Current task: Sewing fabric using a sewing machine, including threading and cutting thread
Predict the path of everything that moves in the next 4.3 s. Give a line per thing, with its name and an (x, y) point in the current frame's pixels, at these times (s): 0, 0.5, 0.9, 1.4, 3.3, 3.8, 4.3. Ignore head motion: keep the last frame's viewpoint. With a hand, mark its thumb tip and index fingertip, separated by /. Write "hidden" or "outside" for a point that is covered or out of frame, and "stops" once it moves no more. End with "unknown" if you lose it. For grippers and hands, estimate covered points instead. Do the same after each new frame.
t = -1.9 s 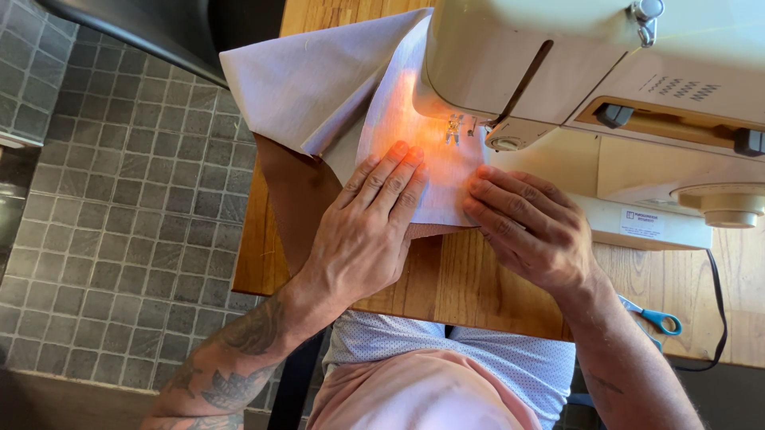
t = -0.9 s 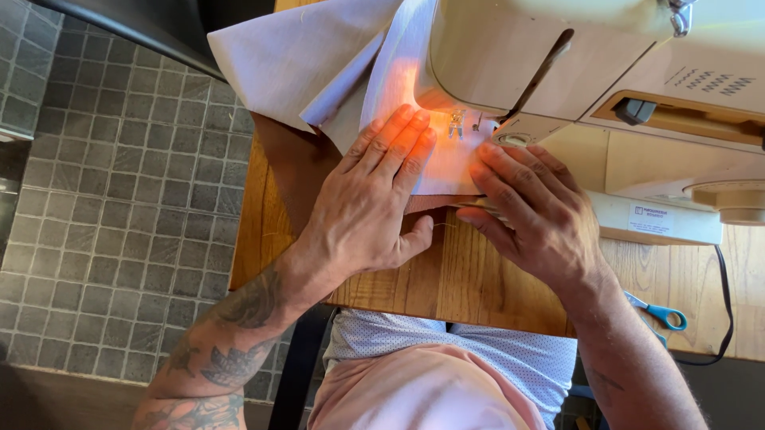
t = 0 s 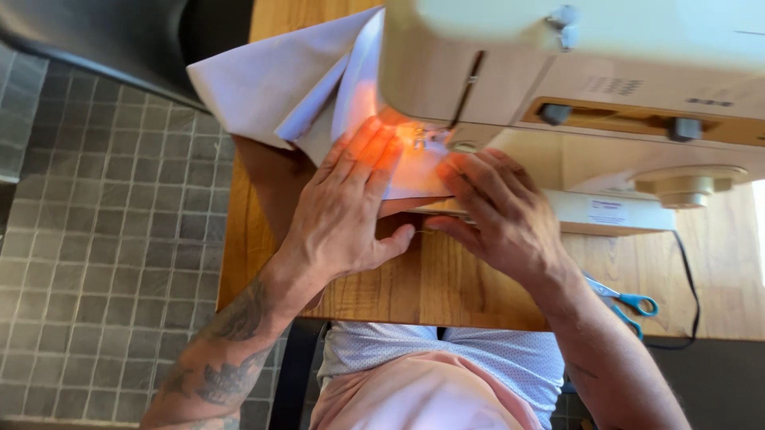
right hand: (426, 220)/(446, 171) (434, 225)/(450, 174) (438, 231)/(451, 177) (439, 229)/(447, 181) unknown

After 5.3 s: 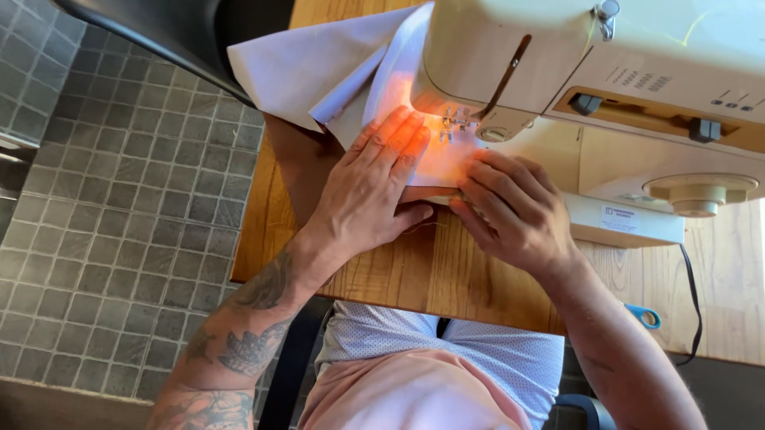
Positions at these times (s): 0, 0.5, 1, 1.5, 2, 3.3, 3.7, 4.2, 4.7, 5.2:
left hand: (433, 211)/(427, 128) (432, 218)/(427, 126) (439, 226)/(428, 125) (440, 231)/(427, 124) (438, 228)/(428, 126) (411, 138)/(425, 110) (436, 118)/(418, 87) (429, 111)/(409, 90) (411, 105)/(401, 114) (405, 106)/(444, 76)
right hand: (455, 194)/(465, 188) (457, 198)/(463, 184) (454, 199)/(463, 180) (454, 200)/(464, 175) (460, 200)/(473, 180) (456, 200)/(465, 178) (455, 200)/(463, 180) (455, 195)/(461, 170) (458, 197)/(467, 175) (463, 199)/(469, 180)

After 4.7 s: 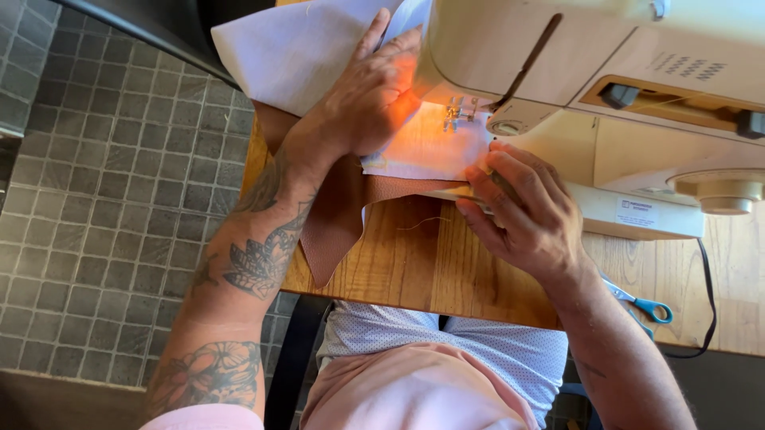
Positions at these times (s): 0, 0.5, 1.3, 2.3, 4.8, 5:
white and brown fabric piece: (342, 96) (347, 97) (352, 95) stops
left hand: (412, 93)/(401, 102) (405, 95)/(448, 60) (401, 99)/(382, 106) (404, 100)/(428, 85) (442, 157)/(441, 70) (435, 215)/(441, 118)
right hand: (464, 197)/(474, 174) (469, 200)/(477, 179) (477, 200)/(484, 183) (487, 201)/(489, 192) unknown

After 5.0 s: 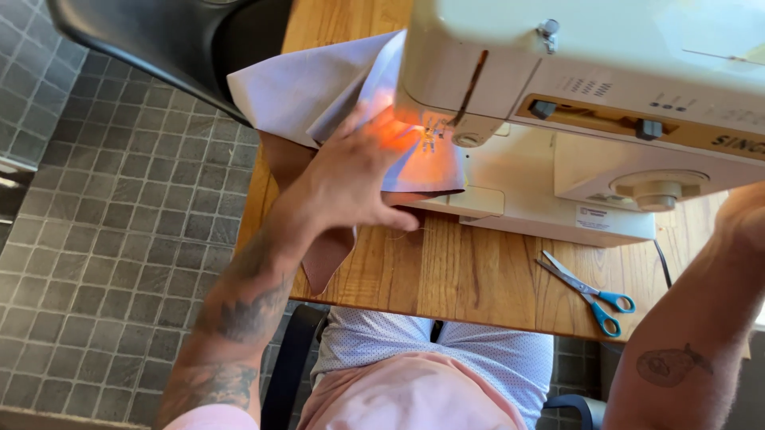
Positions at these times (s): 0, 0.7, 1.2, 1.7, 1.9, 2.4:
white and brown fabric piece: (344, 122) (330, 124) stops
metal bobbin cover slide plate: hidden (411, 167) (407, 189) (405, 185) (405, 185) hidden
left hand: (415, 221)/(417, 138) (399, 134)/(389, 140) (399, 133)/(391, 138) (398, 145)/(393, 147) stops

